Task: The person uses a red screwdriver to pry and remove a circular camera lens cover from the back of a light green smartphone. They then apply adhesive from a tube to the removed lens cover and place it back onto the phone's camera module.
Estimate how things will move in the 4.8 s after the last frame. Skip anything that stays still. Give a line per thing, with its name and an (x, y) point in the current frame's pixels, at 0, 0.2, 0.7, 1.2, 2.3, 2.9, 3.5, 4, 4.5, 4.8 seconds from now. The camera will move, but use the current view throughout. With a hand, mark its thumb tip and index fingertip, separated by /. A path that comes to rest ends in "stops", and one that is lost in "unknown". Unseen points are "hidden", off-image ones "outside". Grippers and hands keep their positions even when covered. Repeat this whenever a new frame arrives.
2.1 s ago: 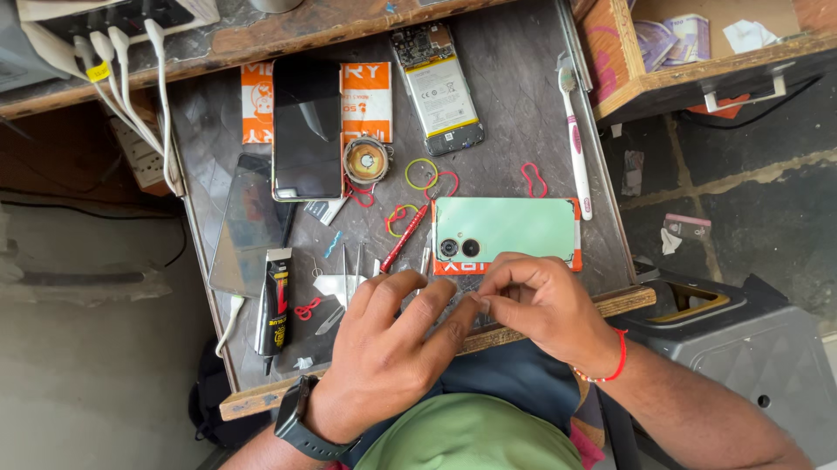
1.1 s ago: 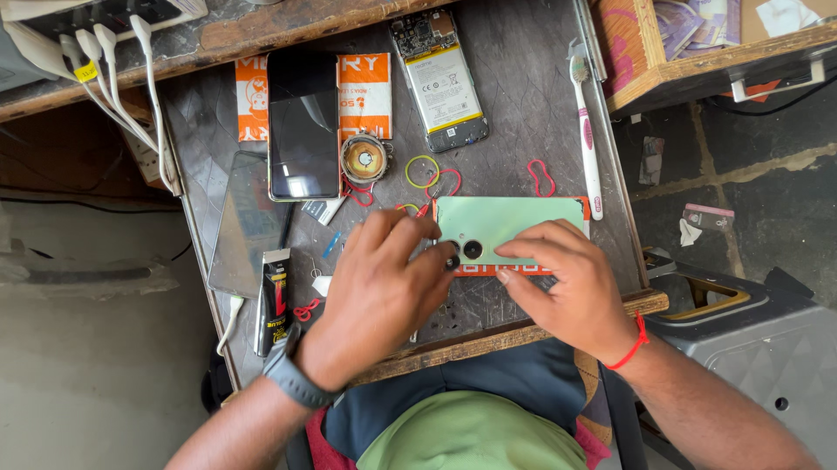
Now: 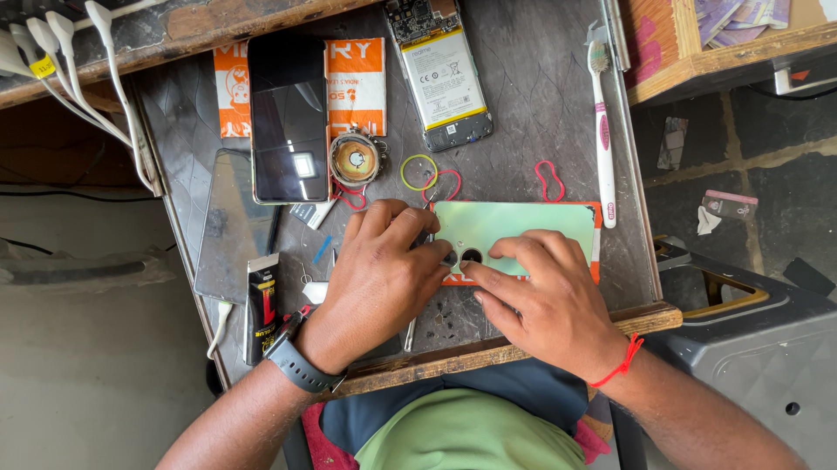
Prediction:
left hand: (442, 273)/(445, 249) (441, 273)/(446, 250) (438, 272)/(448, 250) (438, 274)/(449, 250) (441, 258)/(434, 239) (441, 256)/(436, 239) (445, 261)/(438, 238) (444, 263)/(439, 236) (445, 264)/(442, 238) (429, 267)/(431, 242)

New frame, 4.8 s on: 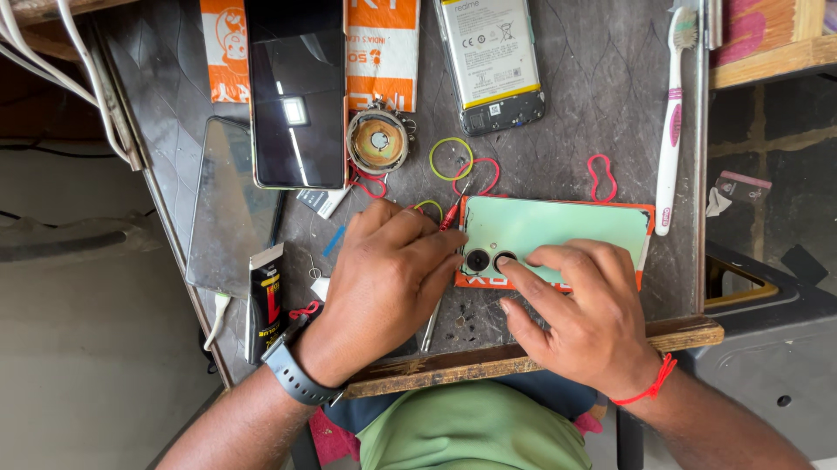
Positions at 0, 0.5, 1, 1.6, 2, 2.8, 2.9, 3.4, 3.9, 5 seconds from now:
left hand: (457, 265)/(461, 237) (460, 278)/(465, 245) (456, 285)/(462, 239) (453, 284)/(461, 245) (454, 288)/(463, 248) (466, 288)/(469, 249) (465, 287)/(468, 249) (462, 284)/(469, 244) stops
right hand: (508, 300)/(503, 262) (506, 293)/(505, 255) (503, 295)/(505, 252) (485, 289)/(488, 253) (496, 272)/(497, 253) (527, 250)/(528, 233) (527, 248)/(528, 231) (525, 255)/(522, 233) (550, 235)/(550, 220) (494, 274)/(496, 253)

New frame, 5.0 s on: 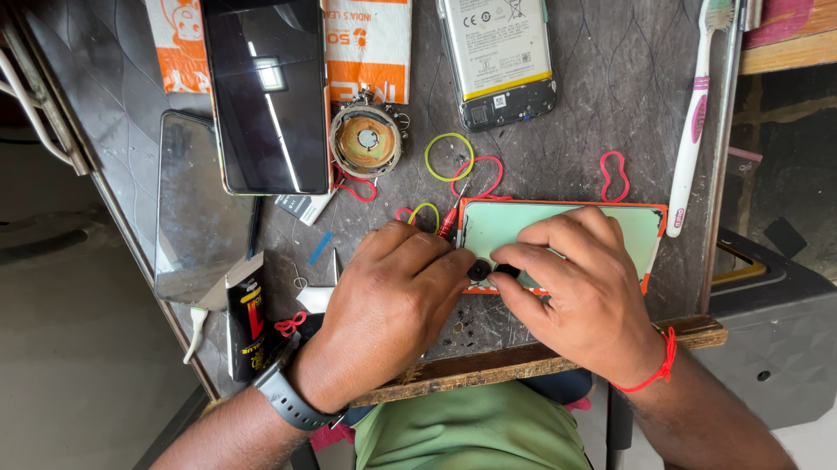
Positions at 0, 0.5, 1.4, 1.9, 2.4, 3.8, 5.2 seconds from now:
light green smartphone: (558, 240) (558, 240) (558, 240) (558, 240) (558, 240) (561, 238) (560, 352)
round black camera lens cover: (479, 269) (479, 272) (481, 272) (482, 268) (480, 267) (500, 249) hidden
left hand: (460, 290)/(469, 255) (449, 292)/(465, 262) (455, 296)/(475, 259) (461, 311)/(478, 271) (462, 319)/(478, 285) (430, 271)/(423, 265) (491, 390)/(508, 368)
right hand: (498, 278)/(502, 258) (496, 286)/(500, 257) (497, 288)/(501, 259) (498, 286)/(500, 255) (509, 278)/(496, 255) (551, 287)/(555, 197) (517, 397)/(581, 321)

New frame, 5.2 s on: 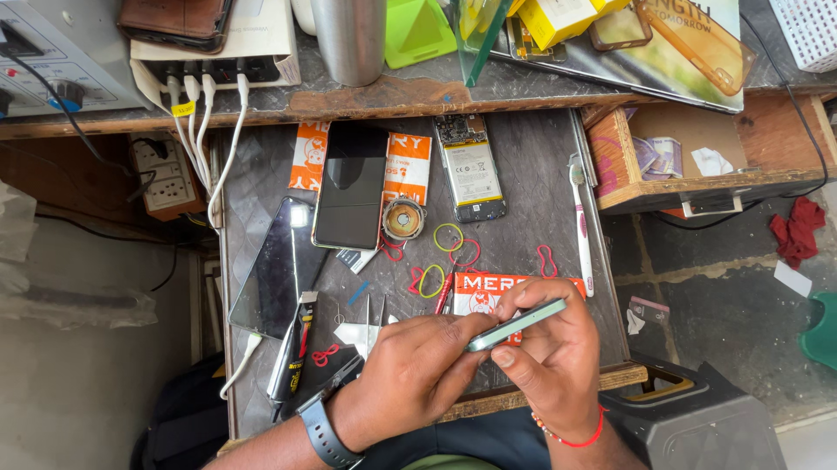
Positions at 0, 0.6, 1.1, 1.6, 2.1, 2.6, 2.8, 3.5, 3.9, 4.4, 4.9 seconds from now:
light green smartphone: (517, 325) (520, 328) (514, 320) (501, 366) (491, 371) (489, 370) (486, 368) (490, 370) (501, 377) (491, 374) (490, 375)
round black camera lens cover: hidden hidden hidden (474, 313) (462, 318) (459, 320) (455, 319) (461, 320) (471, 326) (463, 328) (460, 339)
left hand: (481, 354)/(489, 320) (481, 360)/(492, 322) (479, 353)/(486, 317) (469, 345)/(487, 325) (457, 323)/(473, 331) (455, 324)/(472, 332) (455, 321)/(467, 335) (454, 319)/(469, 340) (451, 338)/(477, 349) (460, 329)/(469, 347) (459, 340)/(476, 346)
right hand: (497, 352)/(523, 301) (501, 350)/(527, 306) (496, 342)/(521, 300) (506, 343)/(508, 295) (493, 346)/(497, 300) (493, 348)/(499, 298) (487, 348)/(496, 299) (493, 348)/(494, 302) (506, 353)/(505, 305) (495, 354)/(501, 310) (490, 365)/(504, 320)

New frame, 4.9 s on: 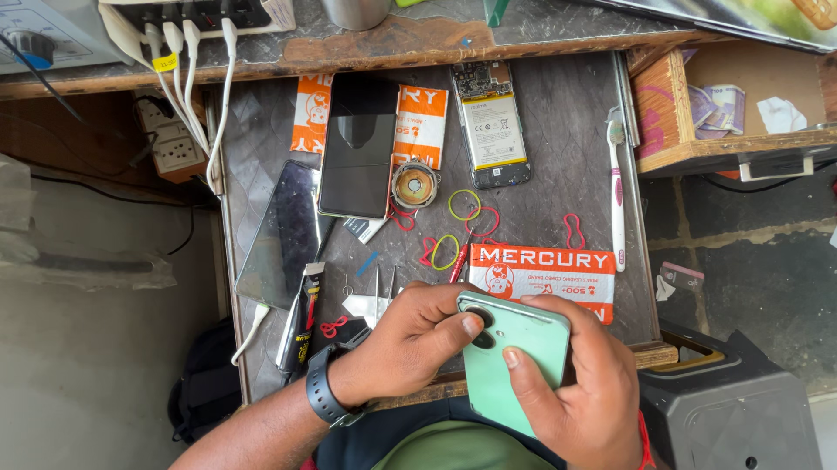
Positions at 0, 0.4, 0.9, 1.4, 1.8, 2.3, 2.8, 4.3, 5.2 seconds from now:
light green smartphone: (513, 359) (514, 350) (502, 354) (500, 363) (508, 356) (512, 362) (509, 371) (471, 363) (472, 361)
left hand: (479, 321)/(497, 326) (478, 329)/(513, 315) (467, 345)/(512, 311) (471, 346)/(507, 328) (471, 341)/(508, 327) (469, 314)/(494, 322) (480, 319)/(499, 326) (474, 312)/(490, 285) (474, 317)/(488, 288)
right hand: (512, 349)/(530, 301) (511, 359)/(534, 317) (504, 362)/(518, 337) (498, 374)/(513, 351) (507, 362)/(523, 330) (516, 338)/(522, 288) (518, 344)/(531, 272) (506, 311)/(490, 284) (506, 315)/(490, 286)

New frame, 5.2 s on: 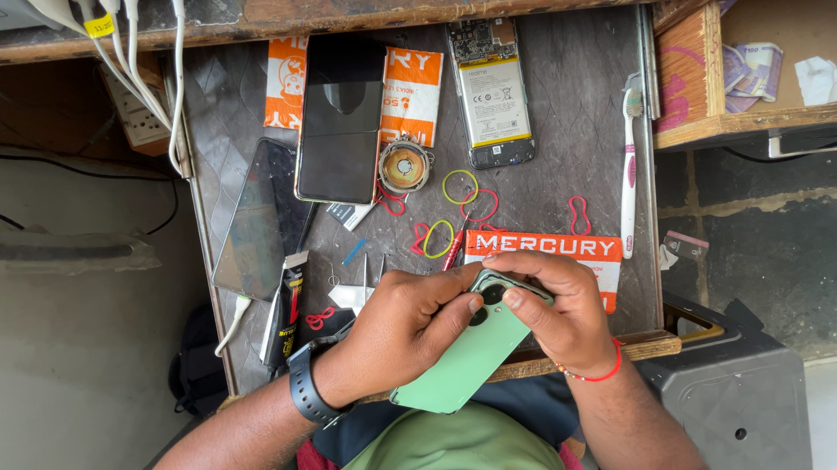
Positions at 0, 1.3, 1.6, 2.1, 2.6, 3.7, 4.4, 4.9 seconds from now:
light green smartphone: (471, 346) (483, 343) (485, 344) (491, 343) (489, 347) (481, 318) stops
round black camera lens cover: (493, 294) (497, 307) (498, 308) hidden hidden (465, 257) (463, 264) (454, 272)
left hand: (474, 301)/(491, 269) (480, 315)/(494, 279) (480, 316)/(494, 282) (485, 329)/(492, 299) (485, 325)/(496, 295) (462, 280)/(454, 243) (463, 281)/(452, 250) (462, 282)/(449, 253)
right hand: (509, 295)/(493, 263) (499, 313)/(495, 282) (503, 313)/(499, 284) (503, 321)/(503, 289) (502, 321)/(499, 292) (478, 333)/(455, 288) (469, 355)/(465, 255) (471, 352)/(464, 257)

